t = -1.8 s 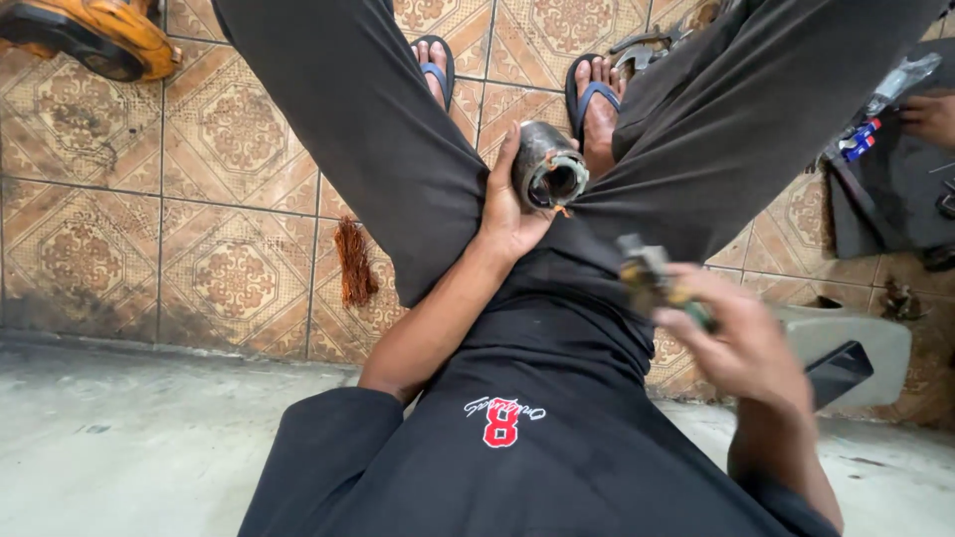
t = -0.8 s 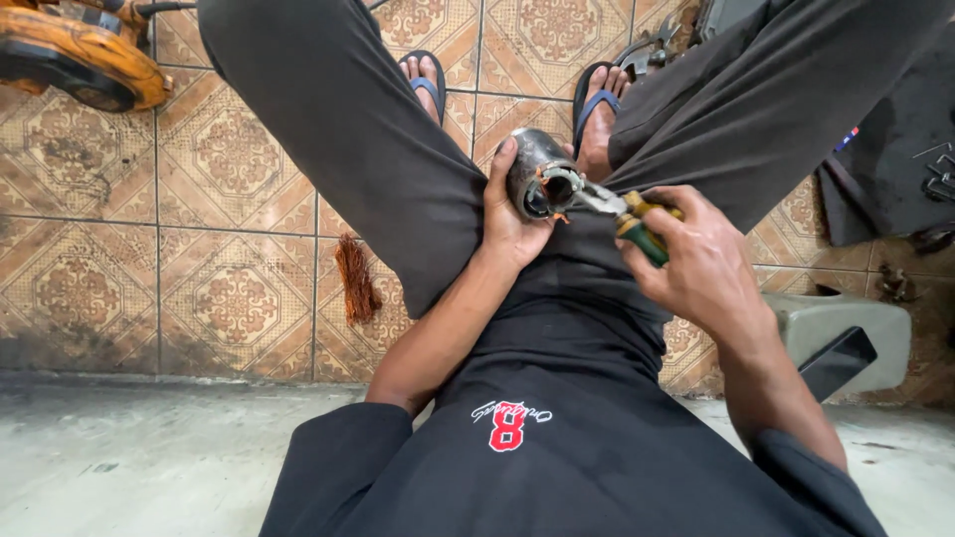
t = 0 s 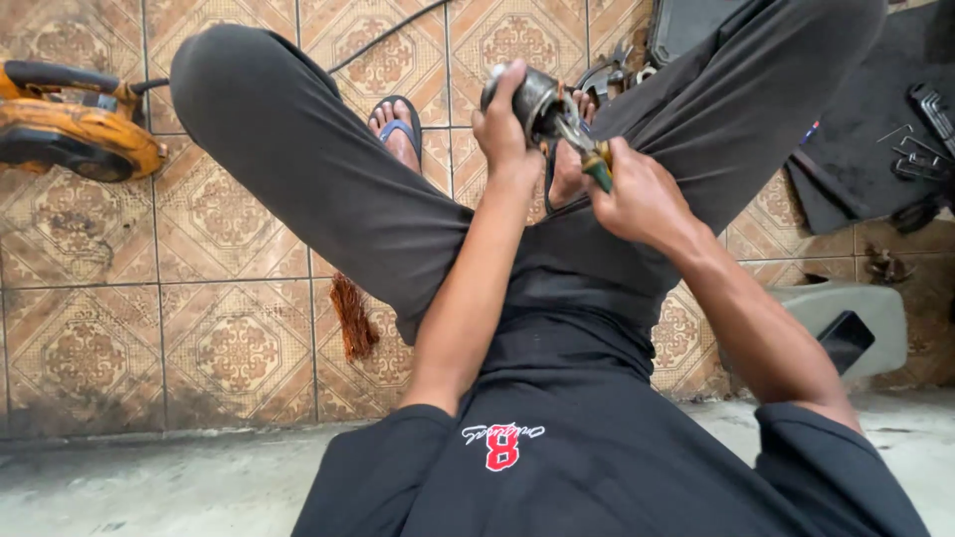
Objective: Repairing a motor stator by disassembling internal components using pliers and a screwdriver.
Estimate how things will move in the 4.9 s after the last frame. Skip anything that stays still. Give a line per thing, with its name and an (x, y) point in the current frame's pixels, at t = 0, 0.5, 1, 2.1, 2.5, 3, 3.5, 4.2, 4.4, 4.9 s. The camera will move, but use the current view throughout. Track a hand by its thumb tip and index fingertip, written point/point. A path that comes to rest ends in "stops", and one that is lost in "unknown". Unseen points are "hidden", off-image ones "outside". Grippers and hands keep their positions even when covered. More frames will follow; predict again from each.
black cylindrical motor stator: (528, 101) (526, 92) (527, 90) (508, 99) (517, 104) (528, 96) (539, 94) (539, 86) (469, 73) (493, 87)
pliers with yellow-green handles: (591, 155) (581, 152) (582, 152) (572, 143) (566, 142) (573, 146) (577, 149) (576, 147) (703, 182) (625, 107)
left hand: (513, 69)/(510, 72) (527, 67)/(484, 75) (530, 69)/(493, 59) (467, 79)/(486, 70) (478, 82)/(497, 75) (522, 73)/(522, 61) (530, 70)/(546, 61) (515, 57)/(515, 65) (456, 59)/(449, 69) (456, 65)/(469, 54)
right hand: (592, 182)/(612, 169) (583, 182)/(607, 169) (583, 188)/(582, 181) (595, 179)/(584, 107) (587, 169)/(572, 97) (569, 173)/(566, 152) (572, 177)/(578, 180) (571, 161)/(582, 127) (677, 172)/(676, 165) (601, 129)/(589, 88)

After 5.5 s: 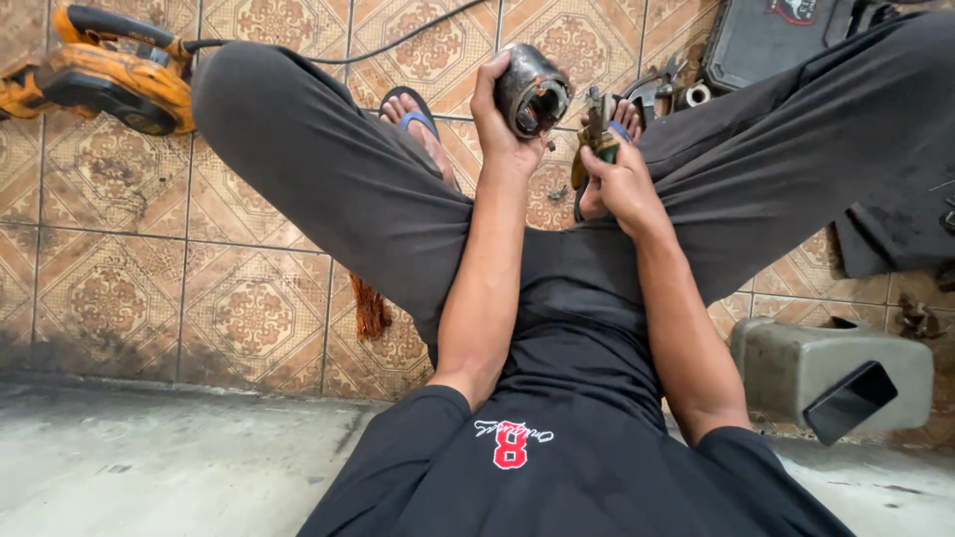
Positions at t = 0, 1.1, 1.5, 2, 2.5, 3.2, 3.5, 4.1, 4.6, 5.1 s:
black cylindrical motor stator: (531, 91) (535, 98) (532, 97) (540, 89) (535, 97) (537, 92) (536, 93) (528, 92) (573, 114) (589, 126)
pliers with yellow-green handles: (600, 137) (569, 167) (576, 161) (606, 151) (583, 150) (577, 171) (582, 177) (609, 165) (658, 128) (683, 124)
left hand: (501, 61)/(526, 51) (516, 79)/(539, 53) (517, 75)/(528, 50) (538, 66)/(510, 43) (512, 68)/(513, 59) (532, 76)/(512, 52) (534, 76)/(509, 51) (489, 59)/(535, 53) (548, 72)/(573, 79) (560, 78)/(598, 98)
right hand: (585, 153)/(583, 142) (575, 179)/(558, 171) (566, 167)/(554, 174) (591, 153)/(601, 145) (572, 158)/(620, 102) (577, 182)/(558, 172) (578, 190)/(556, 191) (587, 190)/(580, 158) (603, 142)/(628, 111) (629, 125)/(655, 97)

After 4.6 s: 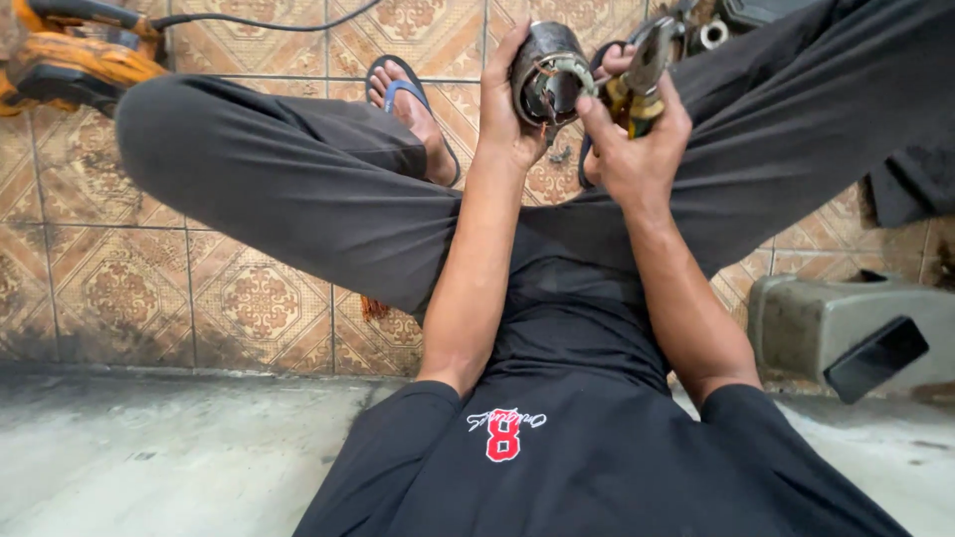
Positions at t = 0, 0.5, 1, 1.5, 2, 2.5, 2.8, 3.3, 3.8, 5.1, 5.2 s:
black cylindrical motor stator: (551, 75) (568, 87) (566, 75) (546, 72) (536, 74) (528, 74) (518, 74) (531, 78) stops
pliers with yellow-green handles: (642, 87) (667, 81) (678, 87) (592, 117) (587, 124) (584, 135) (569, 137) (571, 128) (573, 123) (576, 146) (578, 147)
left hand: (518, 28)/(548, 33) (532, 34)/(576, 54) (523, 38)/(547, 15) (500, 33)/(523, 40) (524, 43)/(511, 35) (517, 52)/(486, 31) (502, 55)/(472, 30) (493, 40)/(513, 39) (495, 35)/(512, 35) (515, 56)/(490, 3) (521, 59)/outside
right hand: (581, 107)/(606, 70) (608, 87)/(635, 53) (635, 91)/(652, 60) (582, 137)/(586, 96) (583, 137)/(574, 125) (572, 141)/(565, 151) (550, 161)/(547, 167) (538, 140)/(558, 132) (541, 136)/(571, 117) (573, 144)/(537, 151) (576, 145)/(547, 145)

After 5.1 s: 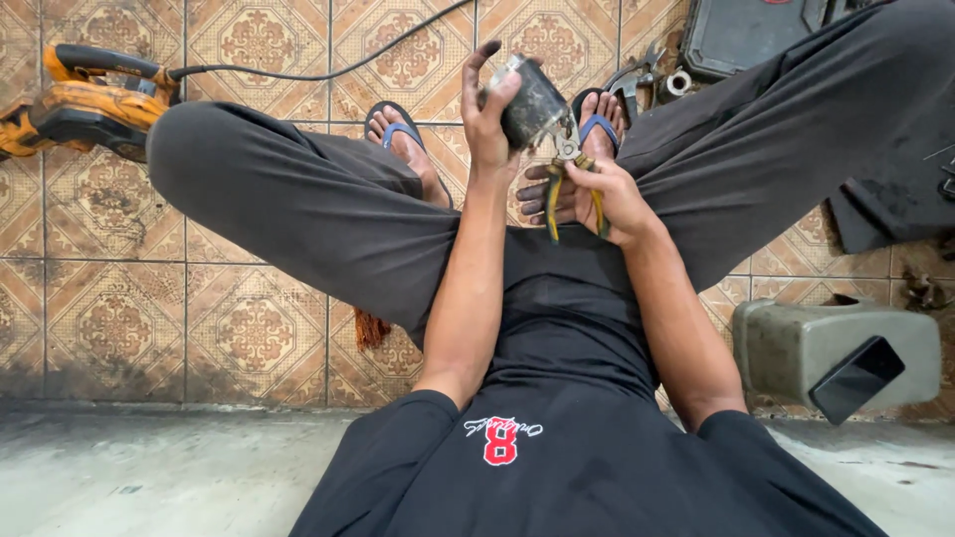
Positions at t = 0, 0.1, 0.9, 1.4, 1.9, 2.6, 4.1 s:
black cylindrical motor stator: (527, 103) (527, 104) (531, 101) (525, 103) (530, 112) (526, 113) (471, 96)
pliers with yellow-green handles: (571, 167) (573, 168) (584, 145) (584, 144) (576, 141) (572, 144) (545, 122)
left hand: (515, 87)/(492, 42) (520, 90)/(491, 38) (501, 63)/(517, 58) (491, 66)/(504, 63) (493, 76)/(510, 78) (496, 75)/(507, 81) (425, 67)/(446, 80)
right hand: (569, 165)/(536, 172) (571, 166)/(545, 166) (563, 150)/(570, 140) (569, 144)/(584, 122) (563, 144)/(576, 113) (567, 161)/(593, 98) (526, 142)/(556, 106)

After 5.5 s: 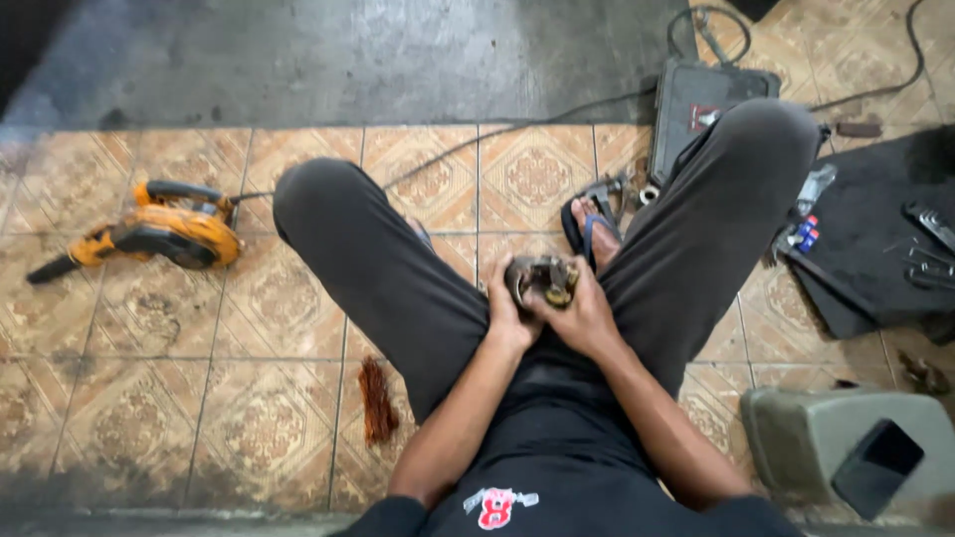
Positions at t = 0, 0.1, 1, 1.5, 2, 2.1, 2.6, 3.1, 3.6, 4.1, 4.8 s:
black cylindrical motor stator: (534, 282) (534, 285) (533, 277) (530, 276) (516, 272) (516, 273) (513, 262) (506, 262) (509, 261) (517, 260) (498, 260)
pliers with yellow-green handles: (558, 285) (563, 283) (593, 262) (584, 264) (603, 267) (604, 268) (589, 271) (573, 295) (601, 289) (612, 286) (587, 304)
left hand: (507, 248)/(529, 257) (507, 252)/(529, 263) (500, 248)/(519, 259) (497, 248)/(523, 257) (486, 250)/(531, 246) (482, 255)/(529, 247) (466, 249)/(517, 238) (469, 251)/(515, 236) (479, 250)/(508, 231) (490, 251)/(515, 230) (471, 251)/(505, 233)
right hand: (522, 302)/(555, 270) (532, 288)/(555, 270) (564, 268)/(571, 245) (559, 278)/(563, 251) (581, 264)/(577, 253) (584, 261)/(579, 249) (559, 277)/(568, 274) (532, 309)/(554, 295) (552, 300)/(578, 290) (566, 281)/(589, 279) (540, 310)/(568, 300)

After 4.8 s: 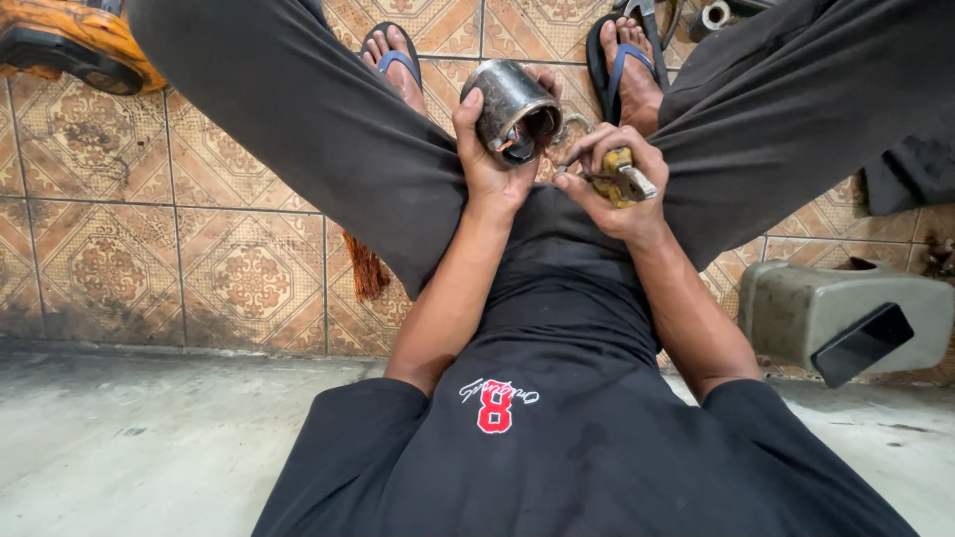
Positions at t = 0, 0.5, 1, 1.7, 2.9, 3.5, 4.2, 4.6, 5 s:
black cylindrical motor stator: (510, 112) (512, 113) (509, 111) (551, 94) (657, 119) (639, 116) (540, 95) (519, 119) (499, 129)
pliers with yellow-green handles: (622, 176) (606, 179) (630, 156) (625, 123) (706, 131) (692, 134) (671, 177) (666, 255) (586, 245)
left hand: (474, 96)/(522, 70) (477, 99)/(526, 71) (474, 94)/(518, 68) (540, 136)/(480, 68) (630, 184)/(576, 90) (635, 175)/(597, 82) (514, 105)/(532, 84) (465, 115)/(526, 70) (424, 119)/(520, 69)
right hand: (560, 181)/(598, 169) (548, 187)/(585, 176) (567, 164)/(602, 156) (578, 141)/(598, 124) (628, 157)/(657, 103) (623, 157)/(652, 95) (621, 178)/(620, 142) (635, 287)/(608, 243) (588, 279)/(549, 239)

